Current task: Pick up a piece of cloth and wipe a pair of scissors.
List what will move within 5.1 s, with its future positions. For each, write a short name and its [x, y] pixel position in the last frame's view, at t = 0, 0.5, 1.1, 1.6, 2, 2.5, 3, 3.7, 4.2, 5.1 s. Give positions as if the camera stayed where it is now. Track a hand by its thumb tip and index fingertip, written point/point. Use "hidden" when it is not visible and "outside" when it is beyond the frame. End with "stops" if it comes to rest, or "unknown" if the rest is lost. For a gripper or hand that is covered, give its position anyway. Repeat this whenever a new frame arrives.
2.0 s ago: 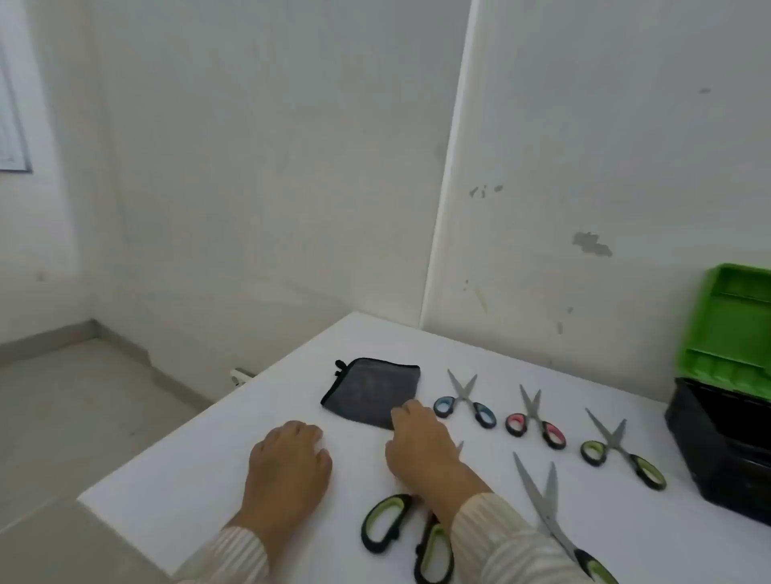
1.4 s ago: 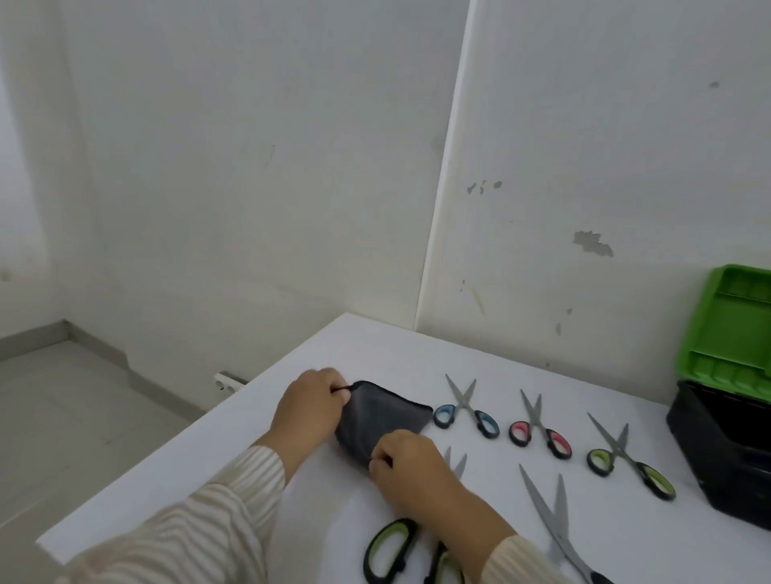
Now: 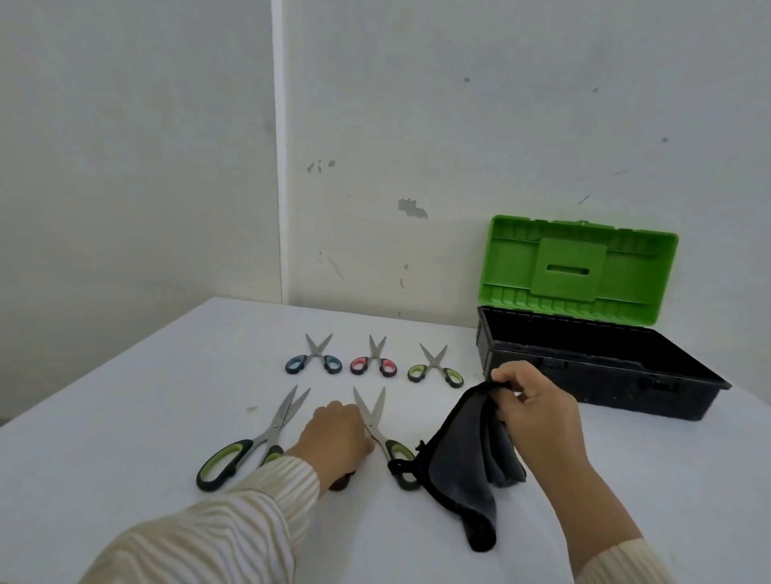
dark gray and purple cloth: [467, 464] [453, 438] [439, 446] [431, 442] [427, 446] [457, 425] [437, 432] [452, 430] [466, 447] [455, 427]
large black and green scissors: [372, 429] [378, 384] [405, 413] [407, 410] [405, 414] [404, 414] [408, 412] [405, 413] [397, 400] [375, 377]
left hand: [368, 439]/[352, 433] [364, 387]/[375, 384] [400, 414]/[396, 415] [400, 413]/[395, 422] [399, 417]/[395, 421] [401, 417]/[392, 423] [404, 413]/[399, 422] [403, 416]/[396, 423] [395, 399]/[387, 408] [381, 380]/[388, 382]
right hand: [500, 391]/[489, 381] [461, 370]/[455, 359] [419, 378]/[416, 369] [410, 383]/[406, 374] [411, 389]/[409, 383] [446, 367]/[442, 355] [418, 379]/[413, 373] [431, 376]/[428, 366] [409, 410]/[417, 418] [433, 385]/[433, 395]

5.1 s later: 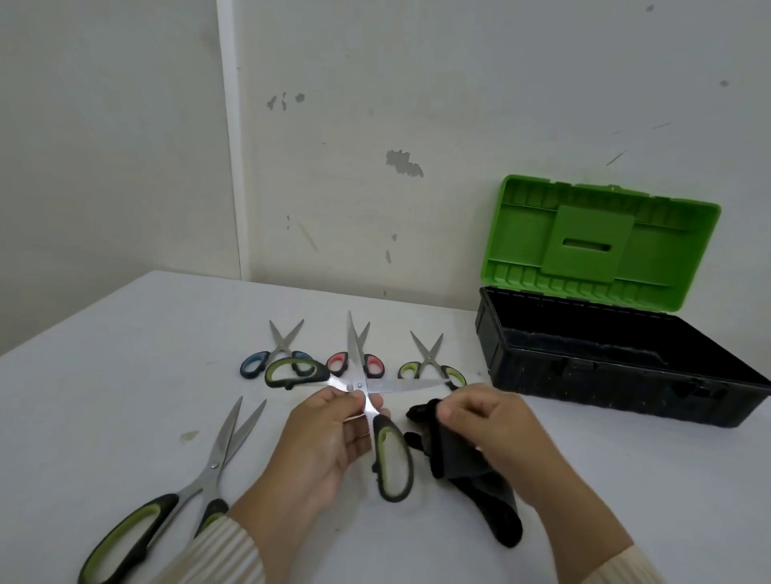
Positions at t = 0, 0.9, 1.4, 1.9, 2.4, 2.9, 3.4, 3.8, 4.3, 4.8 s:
dark gray and purple cloth: [467, 464] [472, 405] [456, 465] [467, 398] [463, 453] [474, 409] [465, 447] [453, 451] [464, 483] [472, 484]
large black and green scissors: [358, 387] [388, 420] [400, 425] [391, 425] [399, 430] [386, 423] [401, 424] [400, 416] [395, 397] [378, 401]
left hand: [367, 398]/[378, 405] [386, 444]/[398, 445] [395, 449]/[404, 448] [387, 449]/[395, 450] [388, 444]/[396, 449] [384, 437]/[394, 440] [387, 439]/[398, 442] [385, 433]/[394, 440] [376, 417]/[395, 386] [387, 410]/[384, 432]
right hand: [439, 406]/[438, 419] [408, 416]/[394, 416] [423, 406]/[410, 406] [401, 415]/[390, 415] [455, 377]/[443, 370] [403, 413]/[392, 406] [474, 370]/[464, 358] [445, 378]/[434, 369] [421, 397]/[421, 426] [440, 396]/[441, 413]

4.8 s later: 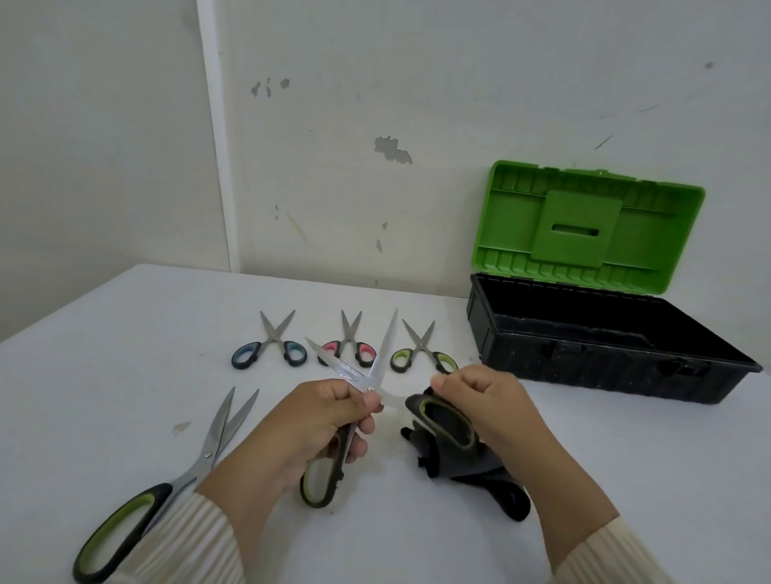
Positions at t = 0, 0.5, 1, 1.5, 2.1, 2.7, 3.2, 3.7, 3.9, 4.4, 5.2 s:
dark gray and purple cloth: [464, 464] [422, 440] [424, 435] [459, 432] [458, 424] [435, 447] [432, 446] [438, 454] [441, 457] [439, 451] [429, 444]
large black and green scissors: [370, 387] [391, 412] [394, 418] [396, 428] [388, 416] [395, 370] [358, 370] [392, 416] [398, 413] [402, 416] [395, 415]
left hand: [379, 396]/[376, 416] [397, 422]/[387, 442] [399, 426]/[385, 449] [401, 431]/[383, 455] [394, 425]/[377, 446] [311, 340]/[350, 365] [364, 377]/[374, 386] [389, 434]/[397, 433] [388, 426]/[393, 432] [391, 426]/[396, 439] [387, 424]/[394, 433]
right hand: [431, 380]/[433, 397] [403, 381]/[393, 370] [415, 377]/[405, 367] [450, 368]/[442, 356] [466, 364]/[452, 353] [414, 402]/[423, 408] [395, 408]/[401, 413] [403, 409]/[392, 400] [408, 392]/[395, 386] [419, 389]/[404, 385] [402, 396]/[392, 396]

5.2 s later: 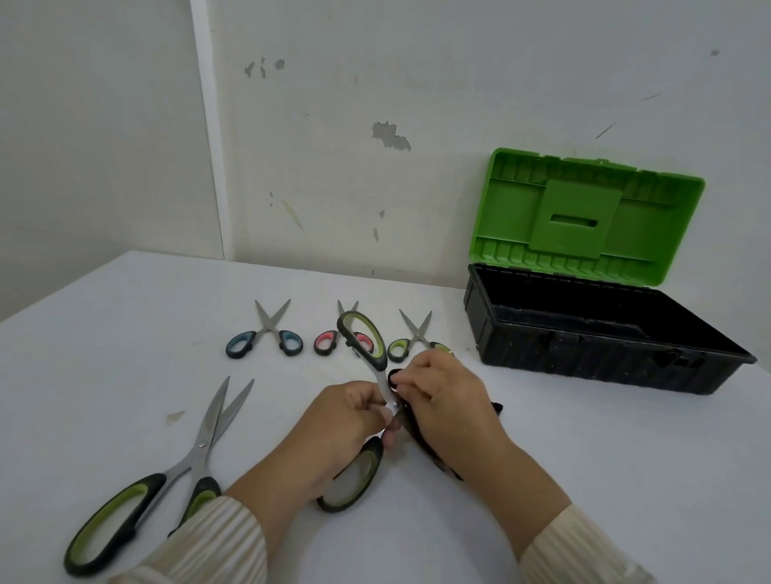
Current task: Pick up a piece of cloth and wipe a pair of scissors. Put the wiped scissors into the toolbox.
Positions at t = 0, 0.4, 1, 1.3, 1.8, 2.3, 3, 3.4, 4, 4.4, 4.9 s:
dark gray and purple cloth: [428, 434] [471, 401] [468, 427] [472, 404] [472, 433] [436, 463] [475, 468] [475, 468] [475, 468] [475, 468] [431, 466]
large black and green scissors: [393, 405] [385, 405] [391, 395] [374, 378] [346, 341] [409, 331] [458, 392] [568, 334] [522, 311] [526, 318] [526, 318]
left hand: [385, 413]/[392, 423] [380, 420]/[394, 429] [381, 408]/[395, 420] [363, 390]/[377, 398] [349, 354]/[359, 355] [358, 369]/[366, 361] [403, 372]/[430, 390] [512, 386]/[510, 357] [517, 397]/[505, 378] [508, 373]/[499, 357] [220, 410]/[227, 388]
right hand: [400, 385]/[389, 385] [391, 399]/[381, 397] [457, 352]/[448, 345] [394, 387]/[380, 385] [359, 399]/[357, 392] [405, 386]/[403, 396] [473, 379]/[450, 358] [572, 344]/[564, 348] [529, 312]/[535, 315] [526, 279]/[516, 277] [413, 417]/[404, 396]

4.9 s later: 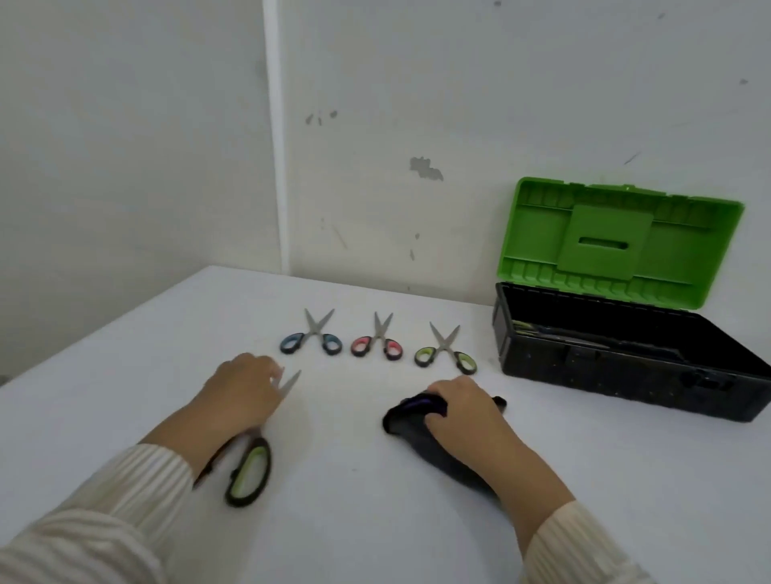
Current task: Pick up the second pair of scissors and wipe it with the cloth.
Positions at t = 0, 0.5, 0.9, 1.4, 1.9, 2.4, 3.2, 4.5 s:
dark gray and purple cloth: [436, 443] [416, 431] [406, 456] [416, 433] [403, 379] [405, 381] [405, 386] [409, 423]
large black and green scissors: [253, 424] [262, 426] [331, 383] [375, 376] [388, 407] [394, 403] [399, 406] [371, 357]
left hand: [274, 390]/[280, 375] [259, 420]/[244, 417] [331, 372]/[322, 378] [374, 370]/[378, 382] [386, 397]/[378, 411] [390, 397]/[388, 411] [391, 401]/[380, 415] [371, 358]/[381, 364]
right hand: [429, 409]/[423, 392] [438, 385]/[427, 381] [363, 403]/[355, 411] [410, 385]/[407, 388] [385, 380]/[376, 361] [394, 370]/[385, 356] [395, 380]/[381, 371] [388, 377]/[393, 394]

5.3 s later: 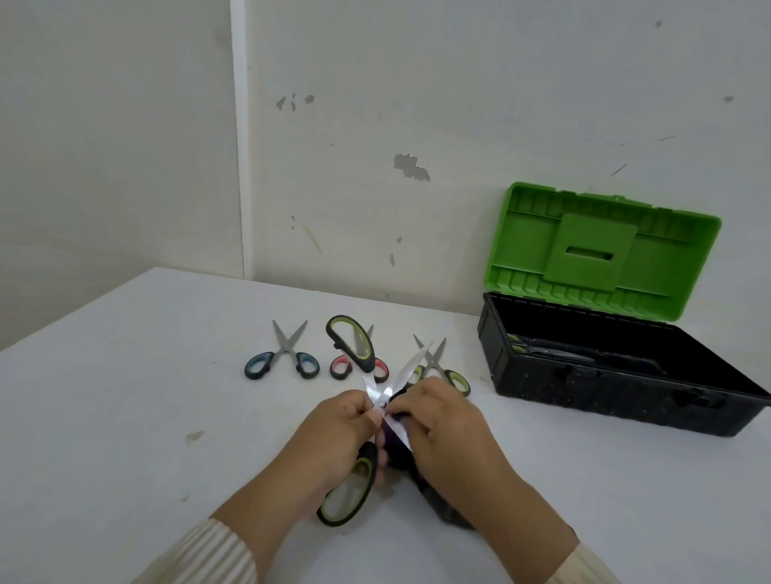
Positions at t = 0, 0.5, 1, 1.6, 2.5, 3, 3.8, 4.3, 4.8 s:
dark gray and purple cloth: [422, 470] [450, 476] [461, 472] [435, 471] [455, 454] [455, 479] [459, 482] [440, 471] [422, 460]
large black and green scissors: [382, 405] [375, 418] [378, 417] [376, 420] [381, 412] [381, 400] [362, 417] [377, 425] [385, 433]
left hand: [376, 412]/[376, 435] [377, 428]/[382, 450] [378, 430]/[380, 447] [374, 425]/[379, 449] [369, 411]/[376, 439] [362, 414]/[371, 407] [364, 417]/[360, 442] [383, 434]/[373, 462] [386, 436]/[367, 465]
right hand: [403, 404]/[385, 406] [383, 420]/[367, 415] [381, 414]/[369, 407] [388, 403]/[373, 399] [456, 375]/[439, 361] [433, 386]/[417, 417] [431, 408]/[428, 418] unknown

